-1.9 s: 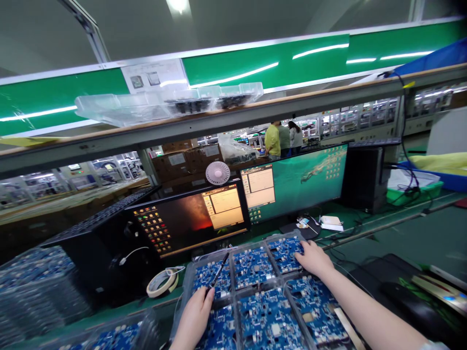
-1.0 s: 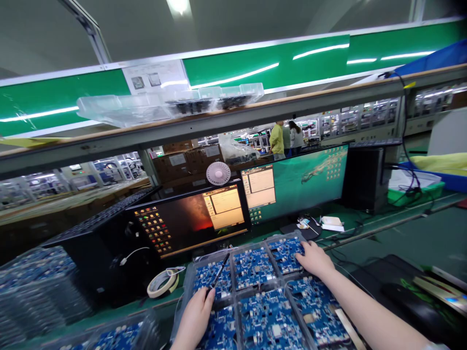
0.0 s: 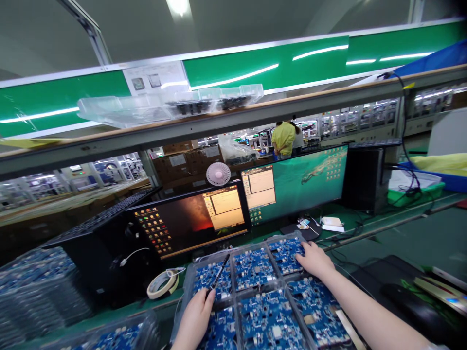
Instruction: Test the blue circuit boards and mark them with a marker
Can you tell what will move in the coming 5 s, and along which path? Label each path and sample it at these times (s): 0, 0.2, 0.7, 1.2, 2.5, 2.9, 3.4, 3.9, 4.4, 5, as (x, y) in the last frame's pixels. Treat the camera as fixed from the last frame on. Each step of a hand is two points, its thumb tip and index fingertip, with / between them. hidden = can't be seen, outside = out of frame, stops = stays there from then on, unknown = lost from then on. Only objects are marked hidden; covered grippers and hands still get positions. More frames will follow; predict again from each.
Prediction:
white test cable with connector: hidden hidden hidden hidden (312, 230) (307, 233) (279, 301) (284, 305) (289, 302) (301, 293)
right hand: (298, 253)/(302, 244) (298, 253)/(301, 244) (299, 253)/(302, 244) (299, 254)/(301, 245) (329, 248)/(332, 251) (298, 230)/(303, 237) (285, 330)/(287, 343) outside outside (295, 349)/outside

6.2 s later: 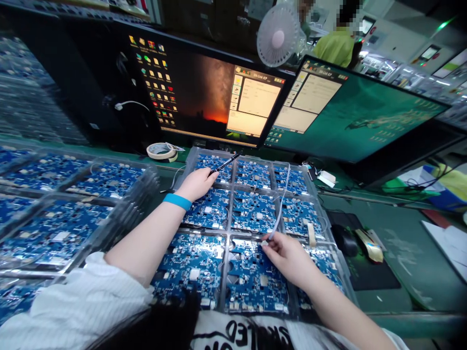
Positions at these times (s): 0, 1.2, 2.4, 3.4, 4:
black marker pen: (223, 165) (226, 158) (228, 156) (228, 158) (223, 154)
white test cable with connector: (282, 202) (291, 191) (282, 193) (279, 194) (286, 191)
left hand: (218, 174)/(212, 181) (221, 165)/(215, 174) (223, 164)/(217, 171) (223, 164)/(217, 172) (218, 162)/(214, 171)
right hand: (266, 247)/(263, 244) (269, 228)/(265, 227) (265, 235)/(262, 233) (263, 238)/(261, 234) (273, 228)/(268, 228)

